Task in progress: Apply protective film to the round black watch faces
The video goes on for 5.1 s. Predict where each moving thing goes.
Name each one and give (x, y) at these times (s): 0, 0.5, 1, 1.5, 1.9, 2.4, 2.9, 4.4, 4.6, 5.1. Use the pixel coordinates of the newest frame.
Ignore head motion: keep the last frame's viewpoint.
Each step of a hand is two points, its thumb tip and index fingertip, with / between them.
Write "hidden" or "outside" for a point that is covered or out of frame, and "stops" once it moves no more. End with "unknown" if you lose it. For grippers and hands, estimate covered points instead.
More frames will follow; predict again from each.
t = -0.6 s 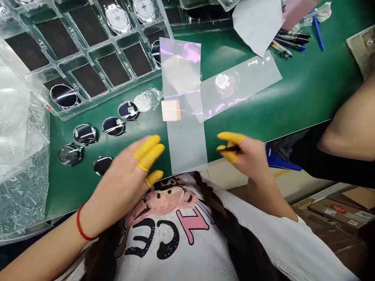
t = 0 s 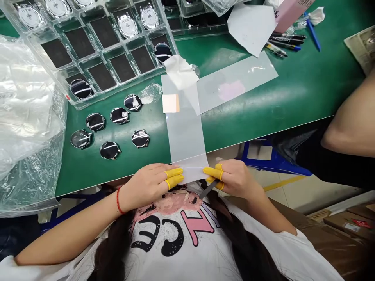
translucent film backing strip: (184, 129) (197, 142) (242, 107) (228, 104) stops
black tweezers: (210, 188) (203, 147) (198, 110) (193, 76) (206, 86) stops
small white scraper with yellow edge: (171, 103) (171, 103) (171, 103) (171, 103) (172, 110) (158, 144) (156, 148) (150, 145) (147, 139) (149, 157)
round black watch face: (141, 139) (141, 139) (141, 139) (150, 148) (153, 149) (153, 149) (154, 149) (151, 150) (150, 149) (159, 148)
left hand: (173, 180)/(182, 179) (163, 189)/(167, 189) (119, 164)/(99, 141) (149, 153)/(147, 130) (153, 156)/(144, 131) (154, 157)/(143, 130) (155, 157)/(148, 135) (156, 155)/(139, 126) (156, 155)/(136, 125) (155, 155)/(157, 139)
right hand: (209, 176)/(206, 173) (256, 150)/(257, 152) (271, 66)/(287, 70) (183, 98)/(187, 89) (169, 113)/(174, 107) (155, 146)/(163, 143) (151, 147)/(161, 149) (145, 143)/(155, 145) (145, 135)/(152, 137) (155, 158)/(151, 160)

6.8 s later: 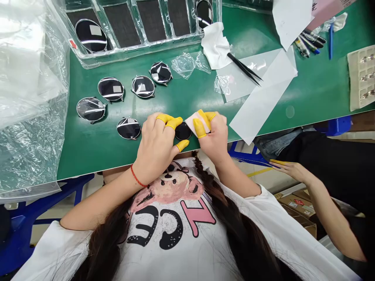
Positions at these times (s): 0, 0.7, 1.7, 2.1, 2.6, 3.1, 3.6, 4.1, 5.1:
small white scraper with yellow edge: (198, 123) (196, 119) hidden hidden (202, 115) (203, 117) (206, 121) (189, 129) (187, 127)
round black watch face: (183, 130) (181, 130) (179, 130) (181, 130) (115, 25) (120, 28) stops
round black watch face: (111, 89) (111, 89) (111, 89) (111, 89) (111, 89) (111, 89) (177, 137) (181, 142) (181, 139)
white wiping cloth: (216, 45) (216, 45) (192, 119) (197, 101) (234, 81) stops
left hand: (181, 140)/(179, 121) (177, 138)/(178, 112) (179, 139)/(175, 103) (178, 139)/(176, 105) (119, 51)/(105, 3) (110, 106)/(103, 65) (166, 141)/(176, 114) (176, 147)/(177, 114) (176, 145)/(173, 109)
right hand: (194, 123)/(197, 126) (201, 106)/(201, 105) (185, 129)/(184, 130) (195, 107)/(195, 110) (214, 102)/(218, 91) (194, 118)/(203, 107) (201, 122)/(205, 110) (182, 130)/(184, 126) (184, 123)/(185, 122)

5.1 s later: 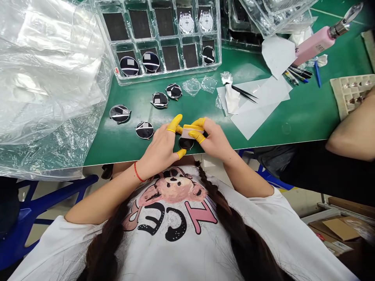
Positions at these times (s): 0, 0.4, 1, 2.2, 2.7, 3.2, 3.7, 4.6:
small white scraper with yellow edge: (192, 132) (197, 122) (196, 136) (188, 154) (194, 149) (198, 130) (200, 130) (204, 130)
round black watch face: (186, 142) (186, 141) (186, 143) (186, 142) (186, 142) (185, 140) (213, 143) (176, 57)
left hand: (181, 148)/(182, 117) (181, 148)/(185, 121) (183, 148)/(185, 125) (183, 149)/(185, 133) (185, 148)/(186, 132) (182, 147)/(183, 129) (200, 145)/(220, 124) (154, 17)/outside
right hand: (189, 128)/(191, 128) (194, 122)/(195, 124) (198, 132)/(198, 133) (196, 157)/(185, 159) (200, 148)/(189, 150) (199, 134)/(197, 133) (201, 149)/(199, 131) (228, 125)/(231, 120)

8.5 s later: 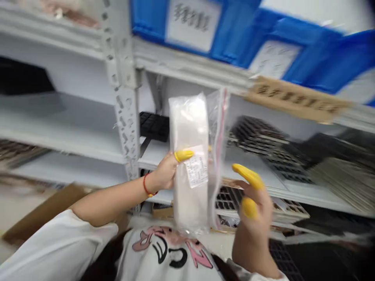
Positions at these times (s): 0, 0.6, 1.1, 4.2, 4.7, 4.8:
clear zip bag of film strips: (195, 162) outside hidden hidden hidden hidden

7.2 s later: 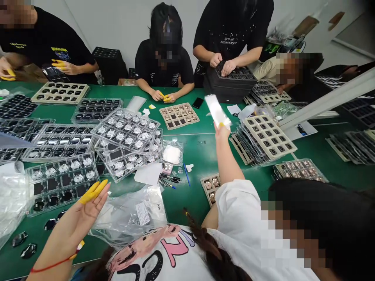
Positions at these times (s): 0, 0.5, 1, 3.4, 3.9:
clear zip bag of film strips: (129, 216) (129, 216) (130, 215) (124, 245) outside
stack of protective film strips: (217, 112) (215, 124) (215, 124) (215, 124) hidden
left hand: (93, 195)/(99, 182) (73, 219)/(72, 209) (108, 225)/(109, 214) (86, 269)/(94, 254) outside
right hand: (225, 118)/(224, 119) (213, 131)/(213, 131) (158, 185)/(163, 174) unknown

